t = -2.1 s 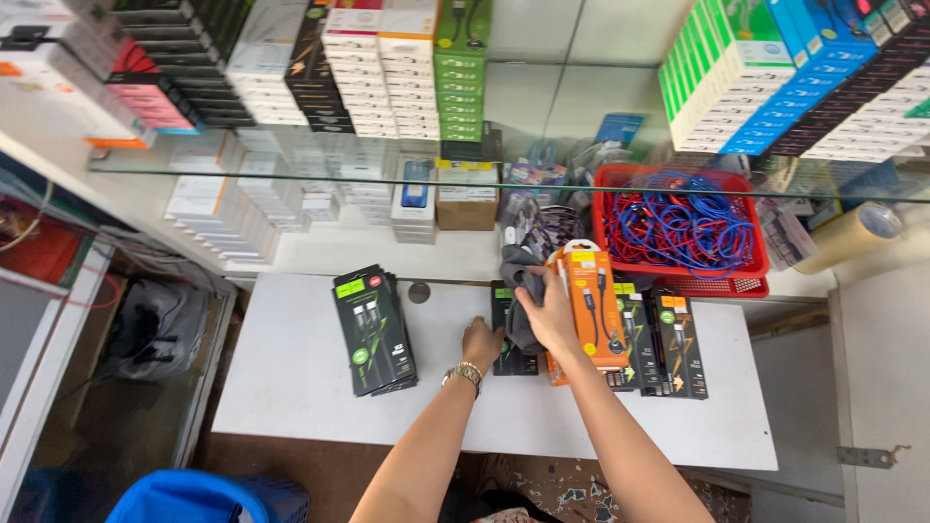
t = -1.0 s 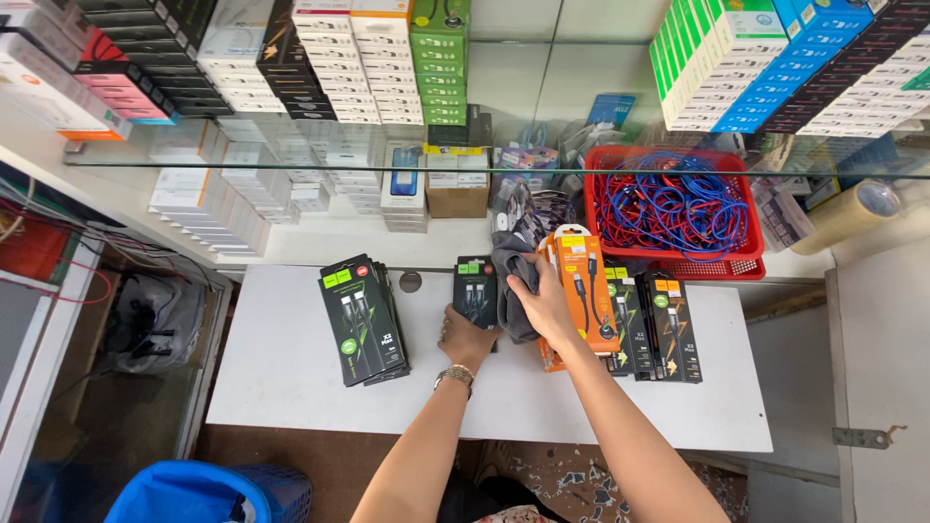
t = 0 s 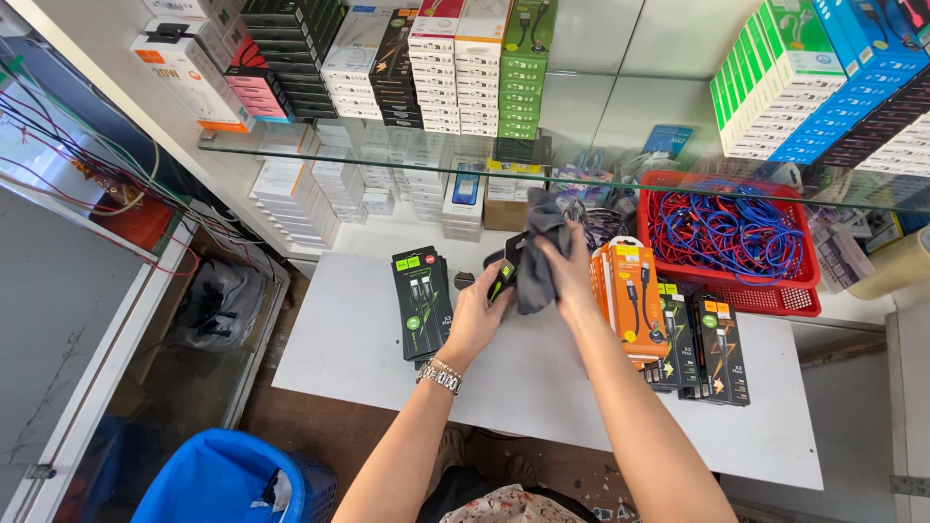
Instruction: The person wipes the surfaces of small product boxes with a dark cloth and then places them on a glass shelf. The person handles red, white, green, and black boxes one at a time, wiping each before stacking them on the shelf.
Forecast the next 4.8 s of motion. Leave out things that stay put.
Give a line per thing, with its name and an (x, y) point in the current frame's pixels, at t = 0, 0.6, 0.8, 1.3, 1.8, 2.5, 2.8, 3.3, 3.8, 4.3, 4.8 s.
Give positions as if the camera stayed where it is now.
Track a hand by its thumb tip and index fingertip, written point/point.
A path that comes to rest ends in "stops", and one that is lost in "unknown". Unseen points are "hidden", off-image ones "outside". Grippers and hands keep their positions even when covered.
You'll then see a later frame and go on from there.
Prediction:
dark grey cloth: (541, 254) (508, 285) (507, 295) (517, 346) (524, 342) stops
black and green cable box: (504, 273) (466, 259) (454, 268) (423, 286) (426, 293) (418, 277) (427, 255) (525, 219) (578, 122) (562, 91) (566, 89)
stack of black cable boxes: (421, 302) (421, 302) (421, 302) (421, 302) (426, 300) (414, 267) (425, 246) (523, 220) (577, 129) (562, 97) (566, 93)
left hand: (509, 293)/(504, 264) (444, 245)/(445, 244) (425, 247)/(439, 245) (401, 257)/(385, 256) (412, 285)/(414, 295) (411, 291)/(378, 260) (414, 277)/(391, 251) (508, 228)/(495, 214) (545, 132)/(533, 135) (549, 133)/(553, 134) (554, 118)/(557, 109)
right hand: (538, 237)/(551, 219) (505, 292)/(499, 276) (509, 308)/(504, 291) (478, 303)/(487, 287) (431, 302)/(438, 305) (425, 291)/(437, 251) (432, 275)/(444, 238) (533, 250)/(548, 224) (596, 136)/(591, 141) (578, 103)/(582, 108) (580, 103)/(587, 102)

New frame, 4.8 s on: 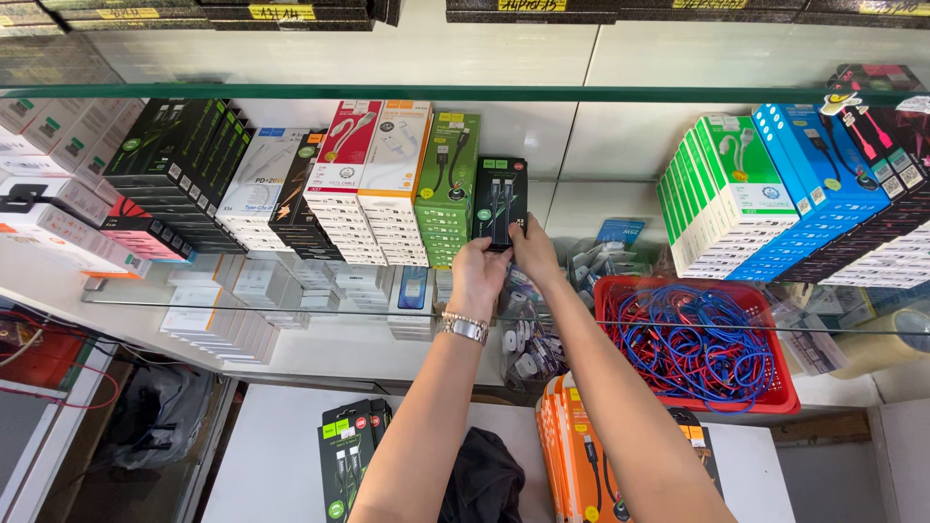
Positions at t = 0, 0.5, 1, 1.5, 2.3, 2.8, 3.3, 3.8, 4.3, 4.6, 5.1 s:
stack of black cable boxes: (500, 206) (498, 212) (495, 234) stops
stack of black cable boxes: (353, 458) (353, 458) (353, 458) (359, 467) (434, 433) (516, 398) (529, 335) (516, 211) (505, 178) (506, 165) (509, 169)
left hand: (488, 237)/(491, 226) (463, 272)/(486, 266) (317, 402)/(308, 389) (338, 464)/(352, 455) (416, 418)/(423, 425) (493, 381)/(494, 381) (502, 324)/(504, 319) (473, 222)/(489, 213) (501, 245)/(514, 260) (502, 225)/(518, 227) (489, 257)/(495, 254)
right hand: (515, 222)/(524, 214) (521, 228)/(533, 223) (413, 374)/(429, 357) (368, 471)/(377, 473) (445, 437)/(462, 435) (533, 402)/(543, 397) (553, 335)/(557, 333) (535, 203)/(547, 211) (516, 174)/(531, 184) (519, 167)/(530, 179) (543, 172)/(523, 178)

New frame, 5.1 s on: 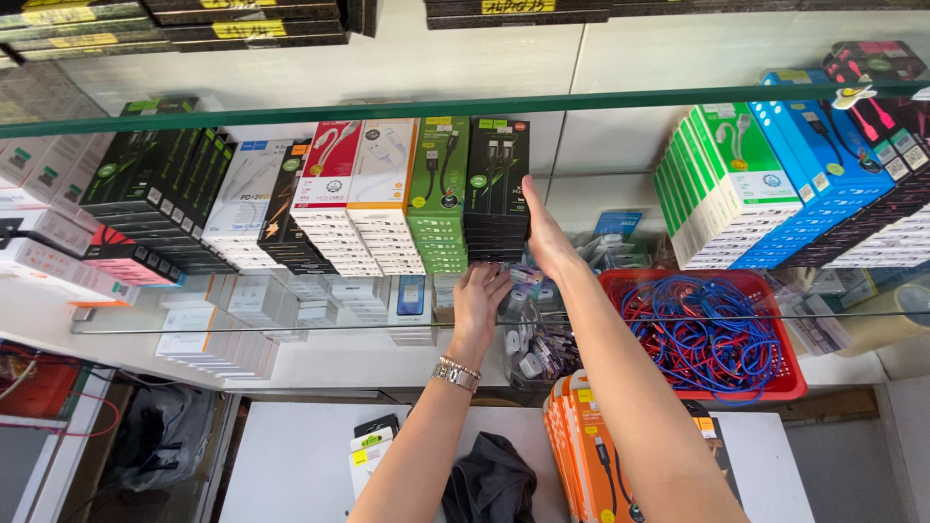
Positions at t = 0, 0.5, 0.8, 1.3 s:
left hand: (482, 266)/(487, 262) (480, 262)/(485, 263) (435, 282)/(451, 271) (361, 367)/(376, 353)
right hand: (532, 179)/(511, 185) (529, 175)/(514, 173) (536, 187)/(536, 180) (458, 344)/(450, 336)

